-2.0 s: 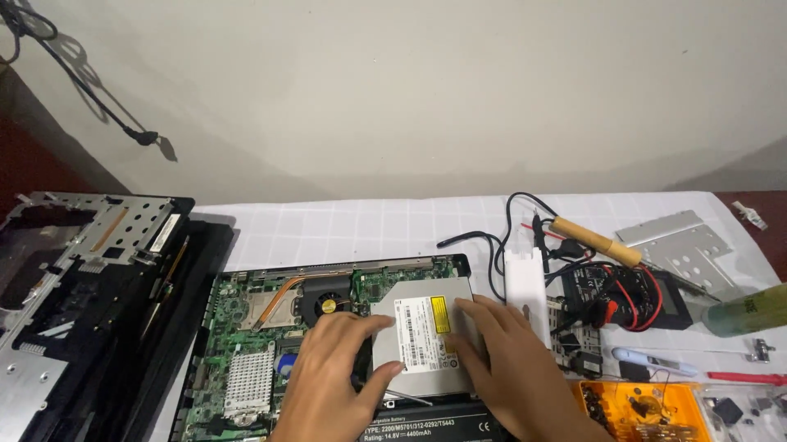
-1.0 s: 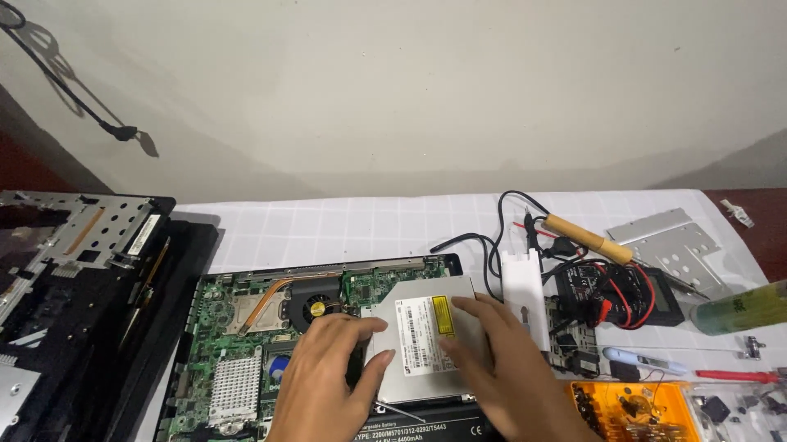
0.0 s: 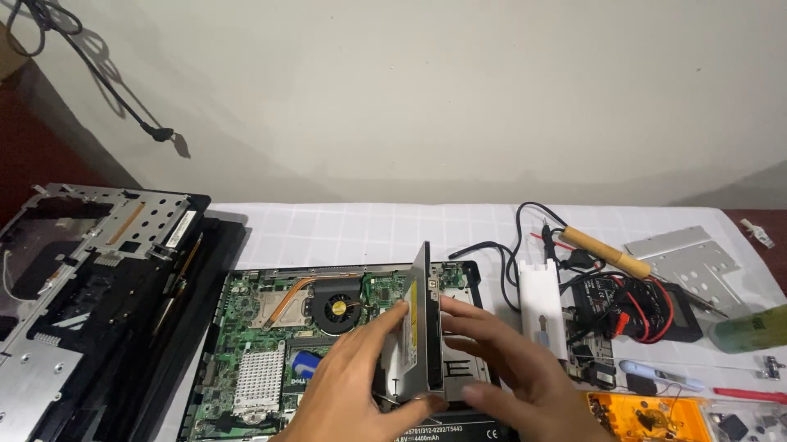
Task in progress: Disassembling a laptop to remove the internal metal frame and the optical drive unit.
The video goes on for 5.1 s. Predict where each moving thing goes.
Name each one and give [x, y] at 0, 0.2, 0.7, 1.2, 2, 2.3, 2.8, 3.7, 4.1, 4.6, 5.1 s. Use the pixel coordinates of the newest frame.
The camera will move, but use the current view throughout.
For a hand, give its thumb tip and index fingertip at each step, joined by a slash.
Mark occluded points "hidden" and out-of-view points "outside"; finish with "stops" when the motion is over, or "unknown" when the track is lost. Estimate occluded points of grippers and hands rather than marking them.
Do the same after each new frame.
silver optical drive: [419, 324] [418, 325] [414, 318] [466, 317] [523, 286] [505, 294] [472, 327] [476, 322] [482, 329] [476, 337] [501, 310]
blue-handled screwdriver: [330, 374] [315, 370] [370, 402] [377, 398] [393, 344] [398, 326] [346, 350] [361, 364] [358, 347] [387, 349] [404, 315]
left hand: [442, 398]/[405, 299] [430, 400]/[403, 300] [372, 332]/[394, 310] [376, 330]/[401, 317] [383, 356]/[397, 340] [383, 347]/[404, 316] [380, 345]/[387, 296] [406, 374]/[401, 304] [404, 357]/[416, 341] [388, 367]/[406, 348] [391, 341]/[398, 293]
right hand: [463, 381]/[442, 311] [433, 407]/[432, 309] [463, 347]/[475, 281] [506, 312]/[481, 303] [534, 328]/[527, 279] [518, 317]/[517, 275] [497, 380]/[471, 326] [528, 309]/[478, 307] [511, 321]/[492, 309] [501, 339]/[488, 310] [528, 310]/[518, 290]

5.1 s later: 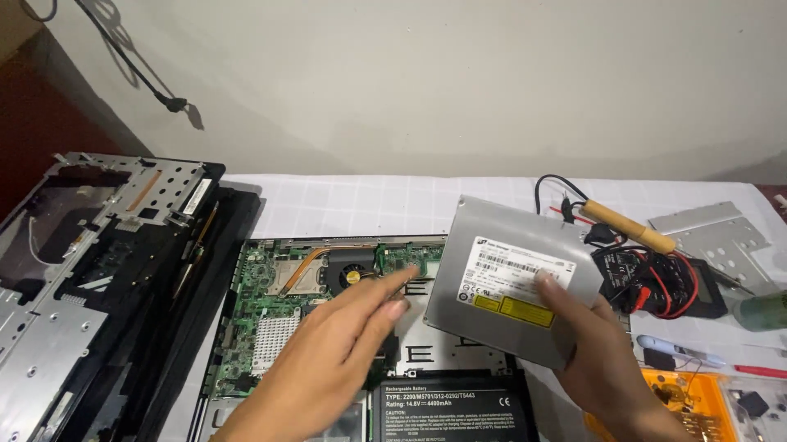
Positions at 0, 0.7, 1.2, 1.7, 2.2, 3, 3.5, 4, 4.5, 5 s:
silver optical drive: [514, 281] [520, 280] [520, 300] [507, 306] [487, 306] [448, 332] [449, 330] [461, 318] [472, 274] [471, 271]
blue-handled screwdriver: [416, 281] [425, 302] [419, 312] hidden hidden [347, 398] [352, 379] [366, 356] [370, 333] [373, 329]
left hand: [402, 306]/[410, 261] [417, 321]/[442, 267] [418, 329]/[439, 278] [423, 308]/[439, 268] [402, 320]/[421, 261] [413, 311]/[450, 270] [410, 310]/[451, 260] [415, 282]/[440, 266] [428, 315]/[413, 248] [427, 307]/[419, 242]
right hand: [543, 281]/[533, 262] [556, 287]/[550, 255] [554, 327]/[562, 291] [523, 346]/[531, 311] [504, 356]/[512, 334] [473, 376]/[461, 314] [477, 365]/[498, 373] [502, 366]/[505, 360] [546, 285]/[559, 234] [543, 291]/[513, 278]

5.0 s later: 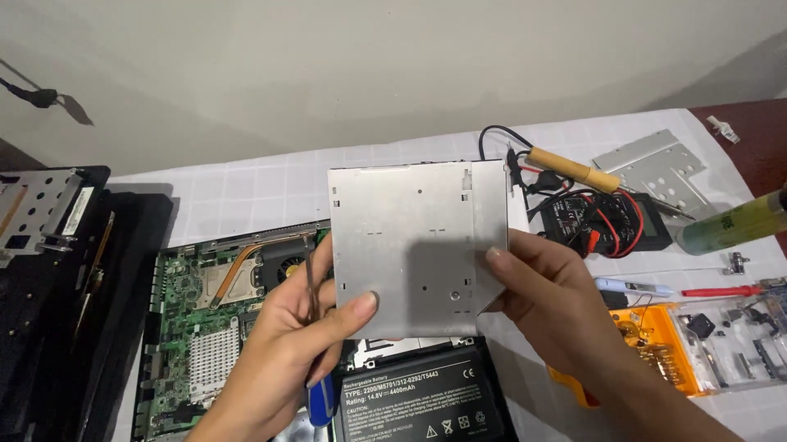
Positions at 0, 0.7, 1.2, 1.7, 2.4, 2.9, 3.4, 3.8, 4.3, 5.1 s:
silver optical drive: [417, 248] [412, 255] [406, 247] [405, 250] [405, 231] [435, 238] [462, 304] [452, 294] [445, 302] [440, 317]
blue-handled screwdriver: [315, 334] [311, 340] [309, 336] [305, 341] [319, 345] [282, 366] [222, 401] [222, 384] [209, 410] [414, 338]
left hand: [370, 300]/[357, 225] [363, 309]/[346, 233] [353, 295]/[329, 226] [349, 292]/[341, 226] [358, 291]/[349, 229] [296, 257]/[291, 186] [381, 314]/[442, 252] [374, 316]/[426, 258] [370, 334]/[415, 272] [423, 346]/[421, 387]
right hand: [495, 257]/[464, 247] [488, 261]/[460, 247] [497, 261]/[460, 244] [494, 268]/[456, 244] [475, 314]/[451, 271] [507, 253]/[485, 236] [488, 268]/[480, 268] [468, 281]/[456, 270] [464, 297]/[452, 275] [442, 335]/[453, 308]

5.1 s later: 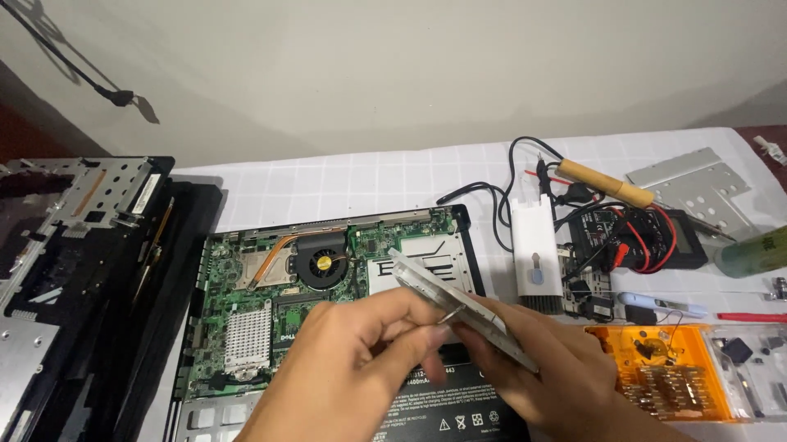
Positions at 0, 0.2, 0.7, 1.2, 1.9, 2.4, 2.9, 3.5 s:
silver optical drive: [462, 309] [466, 309] [471, 303] [485, 306] [459, 285] [478, 260] [456, 273] [22, 301]
blue-handled screwdriver: [437, 325] [437, 322] [282, 422] [307, 355] [337, 275] [318, 251] [315, 268] outside
left hand: [445, 335]/[441, 371] [455, 329]/[441, 358] [423, 357]/[451, 305] [449, 287]/[455, 305] [404, 239]/[403, 245] [373, 220]/[405, 207] [394, 230]/[404, 247] outside
right hand: [463, 327]/[476, 301] [466, 323]/[476, 300] [474, 333]/[483, 299] [486, 305]/[482, 282] [529, 233]/[485, 237] [515, 237]/[478, 227] [511, 249]/[501, 198] [467, 293]/[446, 278]

